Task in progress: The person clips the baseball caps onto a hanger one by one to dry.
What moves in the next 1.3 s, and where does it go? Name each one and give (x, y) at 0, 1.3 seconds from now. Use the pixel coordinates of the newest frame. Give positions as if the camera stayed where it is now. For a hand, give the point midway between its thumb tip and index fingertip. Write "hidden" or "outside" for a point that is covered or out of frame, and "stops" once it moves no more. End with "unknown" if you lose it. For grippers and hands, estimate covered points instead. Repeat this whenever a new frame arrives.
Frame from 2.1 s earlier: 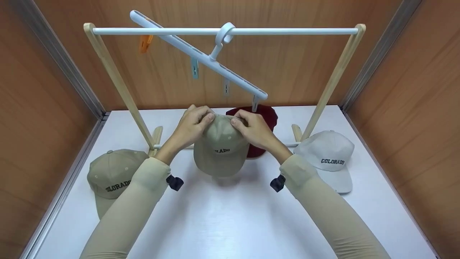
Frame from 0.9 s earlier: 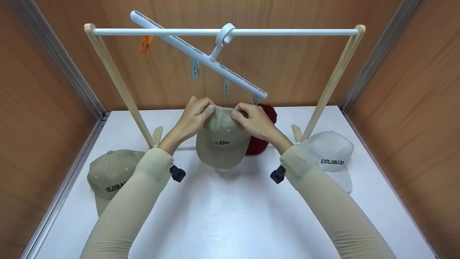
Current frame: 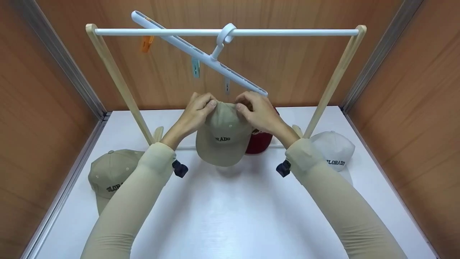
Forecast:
right hand: (233, 104) (218, 73)

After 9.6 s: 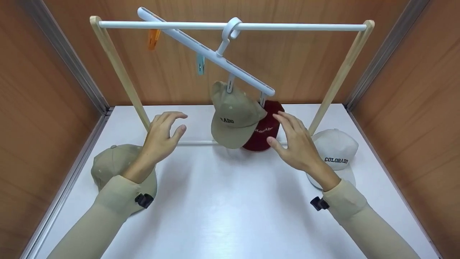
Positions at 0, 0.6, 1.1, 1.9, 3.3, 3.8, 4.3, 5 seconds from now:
khaki baseball cap: (117, 170) (117, 170) (117, 170) (117, 170) (128, 179) (127, 179) (133, 176) (145, 167)
left hand: (182, 122) (155, 128) (135, 133) (118, 134) (110, 144) (108, 149) (111, 146) (123, 140)
right hand: (268, 127) (264, 134) (259, 139) (235, 149) (223, 152) (220, 151) (219, 149) (218, 144)

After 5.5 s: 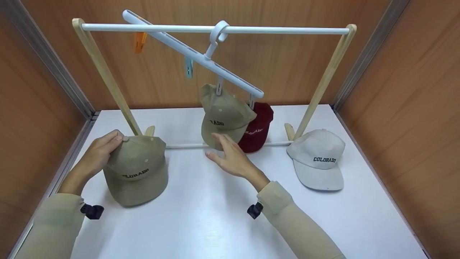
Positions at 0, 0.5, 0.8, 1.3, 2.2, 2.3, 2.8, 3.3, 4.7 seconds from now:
khaki baseball cap: (137, 170) (150, 164) (158, 158) (167, 152) (178, 144) (179, 143) (188, 140) (188, 135) (190, 121)
left hand: (118, 141) (135, 135) (144, 130) (157, 124) (170, 115) (170, 114) (172, 112) (174, 103) (177, 87)
right hand: (206, 144) (201, 134) (195, 130) (185, 124) (184, 123) (185, 122) (188, 116) (192, 108) (193, 72)

